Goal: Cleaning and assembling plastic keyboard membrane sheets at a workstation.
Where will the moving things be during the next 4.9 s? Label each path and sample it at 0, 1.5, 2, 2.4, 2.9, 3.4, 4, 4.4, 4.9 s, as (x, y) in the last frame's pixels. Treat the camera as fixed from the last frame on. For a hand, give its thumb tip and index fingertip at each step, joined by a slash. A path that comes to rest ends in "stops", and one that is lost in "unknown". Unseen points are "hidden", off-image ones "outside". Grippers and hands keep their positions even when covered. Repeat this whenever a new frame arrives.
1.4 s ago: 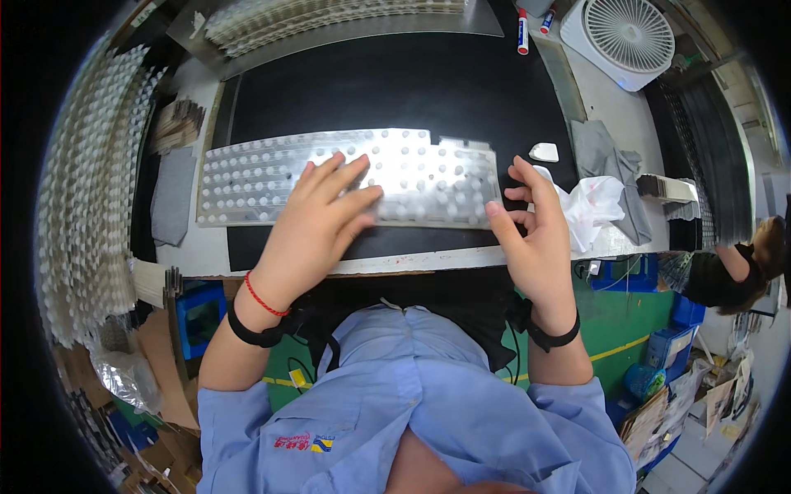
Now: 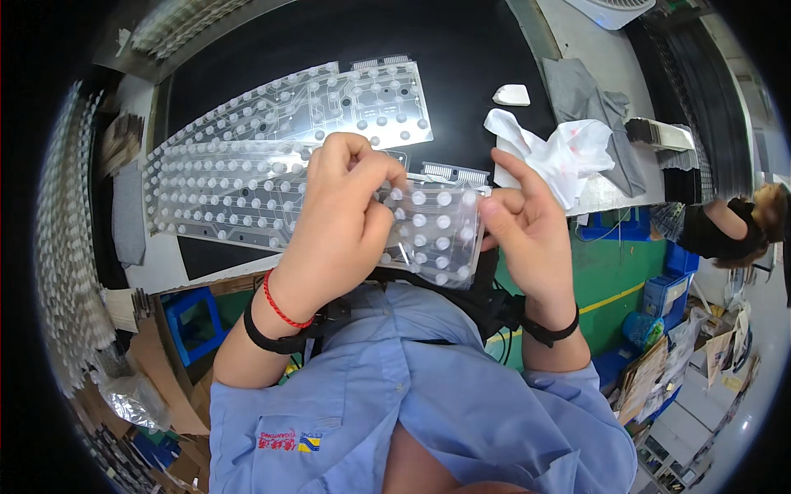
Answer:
clear keyboard membrane sheet with white domes: (297, 200) (263, 194) stops
small white eraser block: (512, 95) (405, 188) (480, 192) (468, 191) (399, 187) (485, 204) (451, 207) (417, 188) (469, 193)
left hand: (363, 202)/(389, 184) (336, 212)/(344, 198) (331, 211)/(341, 197) (339, 211)/(345, 197) (340, 207)/(345, 196) (338, 208)/(346, 196) (334, 205)/(342, 196) (337, 205)/(344, 195) (339, 200)/(350, 192)
right hand: (481, 201)/(491, 159) (419, 207)/(408, 182) (478, 205)/(468, 182) (471, 211)/(464, 187) (413, 196)/(394, 180) (487, 212)/(478, 193) (462, 223)/(449, 199) (432, 198)/(414, 180) (469, 207)/(458, 186)

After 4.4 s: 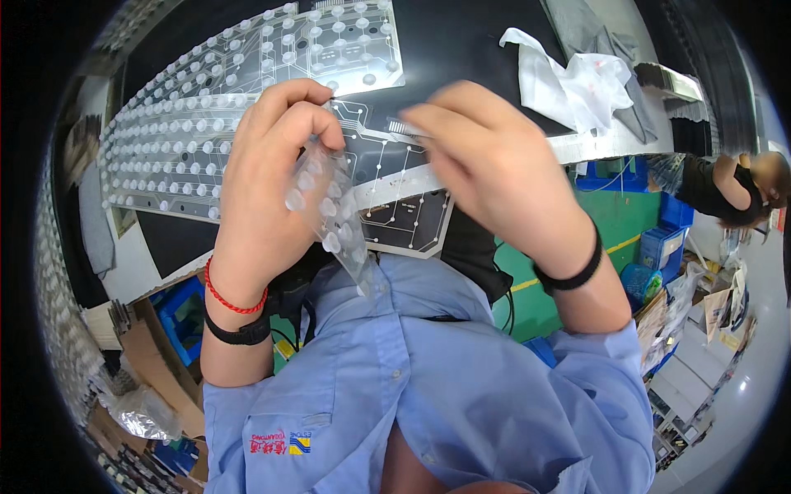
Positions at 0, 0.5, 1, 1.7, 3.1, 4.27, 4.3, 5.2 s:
clear keyboard membrane sheet with white domes: (247, 58) (247, 58) (247, 58) (247, 58) (247, 58) (247, 58) (247, 58) (271, 117)
small white eraser block: (417, 128) (484, 130) (410, 132) (504, 1) stops
white cleaning cloth with red stains: (572, 85) (572, 85) (572, 85) (572, 85) (597, 116) (543, 61) stops
left hand: (319, 158)/(326, 143) (320, 151)/(333, 138) (325, 153)/(332, 141) (318, 156)/(332, 144) (321, 157)/(333, 142) (230, 233)/(215, 249) (233, 231)/(219, 247) (298, 196)/(287, 149)
right hand: (436, 141)/(414, 118) (483, 147)/(470, 122) (438, 147)/(419, 120) (558, 38)/(583, 9) (649, 118)/(634, 83) unknown

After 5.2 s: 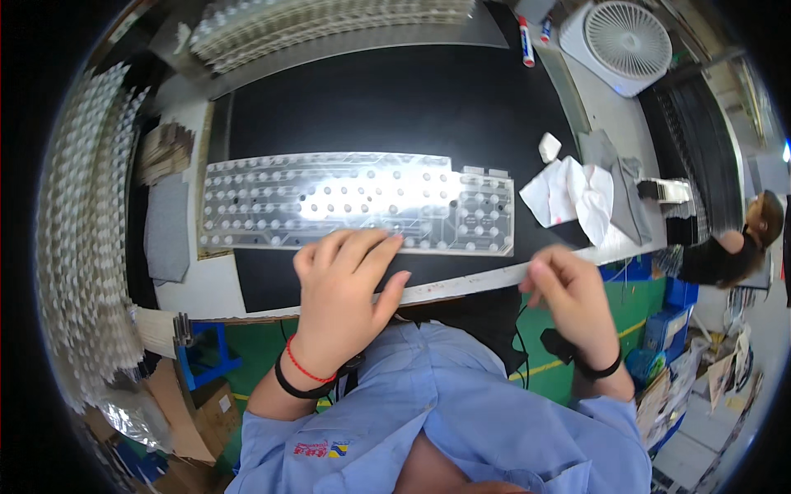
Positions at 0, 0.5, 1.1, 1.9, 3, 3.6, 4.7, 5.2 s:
clear keyboard membrane sheet with white domes: (356, 203) (360, 239) (347, 261) (336, 261) (331, 252) (327, 249) (320, 246) (318, 248)
small white eraser block: (549, 147) (549, 147) (549, 147) (584, 148) (473, 248) (507, 242) (501, 252) (534, 258)
left hand: (394, 278)/(395, 243) (407, 273)/(414, 261) (423, 256)/(447, 241) (419, 267)/(418, 258) (423, 271)/(428, 255) stops
right hand: (529, 268)/(526, 267) (497, 295)/(485, 296) (513, 296)/(505, 295) (571, 158)/(575, 128) (471, 256)/(469, 241) (499, 248)/(497, 236) (496, 258)/(496, 245) (531, 262)/(528, 252)

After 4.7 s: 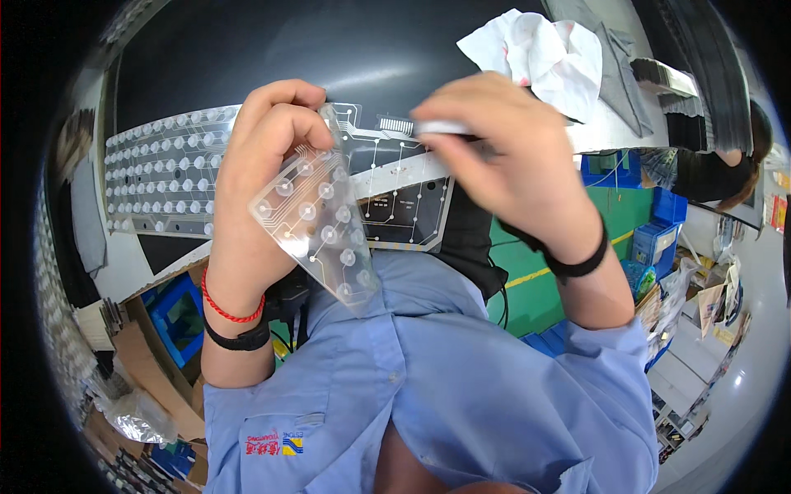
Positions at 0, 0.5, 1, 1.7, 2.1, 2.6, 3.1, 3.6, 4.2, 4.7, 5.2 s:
clear keyboard membrane sheet with white domes: (231, 173) (227, 175) (224, 178) (227, 175) (226, 177) (228, 178) (236, 178) (228, 178) (269, 177) (284, 123) (285, 87)
small white eraser block: (441, 127) (497, 136) (529, 112) outside stops
white cleaning cloth with red stains: (539, 57) (539, 57) (539, 57) (518, 56) (555, 176) (551, 143) (520, 21) (564, 46) (557, 35) stops
left hand: (321, 167)/(321, 142) (321, 172)/(320, 143) (321, 167)/(326, 146) (332, 166)/(326, 150) (327, 165)/(327, 149) (319, 164)/(317, 144) (311, 155)/(309, 138) (317, 153)/(314, 135) (260, 175)/(246, 116) (277, 371)/(257, 371) (237, 269)/(214, 300)
right hand: (436, 138)/(430, 118) (493, 143)/(486, 126) (524, 128)/(519, 98) (535, 78)/(530, 54) (588, 195)/(576, 192) (561, 184)/(550, 185) (520, 57)/(504, 24) (632, 67)/(617, 44) (464, 209)/(450, 161) (504, 97)/(495, 94) (527, 76)/(517, 56)

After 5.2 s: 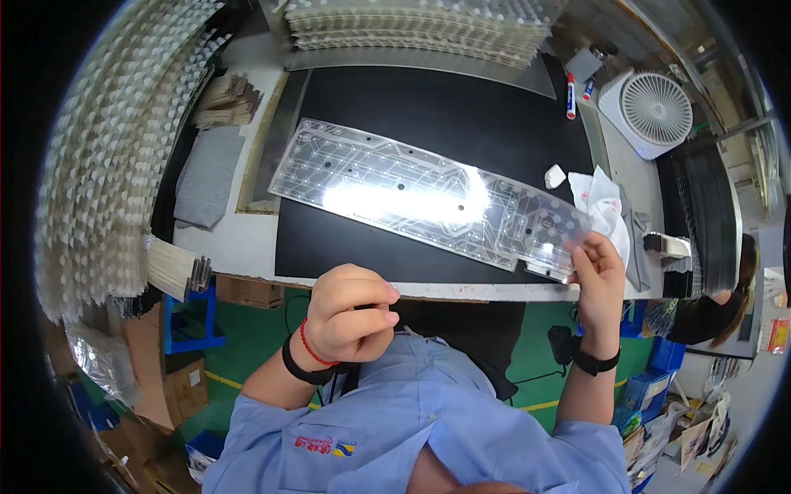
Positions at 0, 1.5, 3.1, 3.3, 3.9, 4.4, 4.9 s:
clear keyboard membrane sheet with white domes: (426, 198) outside hidden hidden hidden hidden hidden
bunch of keyboard membrane sheets: hidden hidden hidden hidden (400, 274) (400, 230) (414, 161)
left hand: (388, 306)/(395, 316) (370, 276)/(374, 277) unknown
right hand: (577, 248)/(574, 233) (430, 10)/outside (131, 228)/(159, 199) unknown

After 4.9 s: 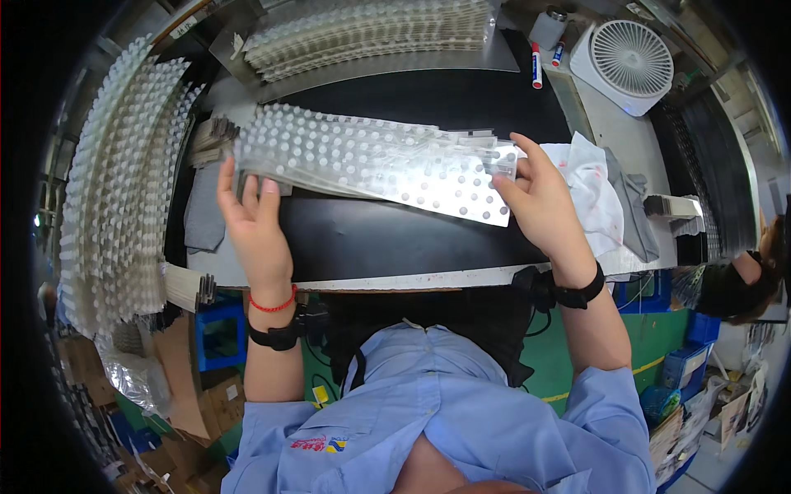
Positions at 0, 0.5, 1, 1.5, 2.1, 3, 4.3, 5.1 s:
small white eraser block: (525, 151) (525, 151) (525, 151) (525, 151) (525, 151) (525, 151) (537, 235) (472, 248)
bunch of keyboard membrane sheets: (377, 163) (366, 160) (356, 185) (380, 143) stops
clear keyboard membrane sheet with white domes: hidden hidden (407, 133) (392, 222) (373, 226) (378, 235) (373, 231) (371, 231)
left hand: (271, 184)/(238, 156) (250, 199)/(254, 183) (243, 188)/(248, 175) (230, 183)/(207, 164) (339, 258)/(354, 239) (423, 254)/(443, 213) (428, 265)/(439, 254) (430, 255)/(439, 247)
right hand: (496, 181)/(510, 141) (537, 186)/(536, 166) (577, 201)/(576, 187) (540, 227)/(536, 209) (500, 255)/(496, 216) (500, 253)/(516, 218) (530, 240)/(533, 225) (486, 257)/(483, 241)

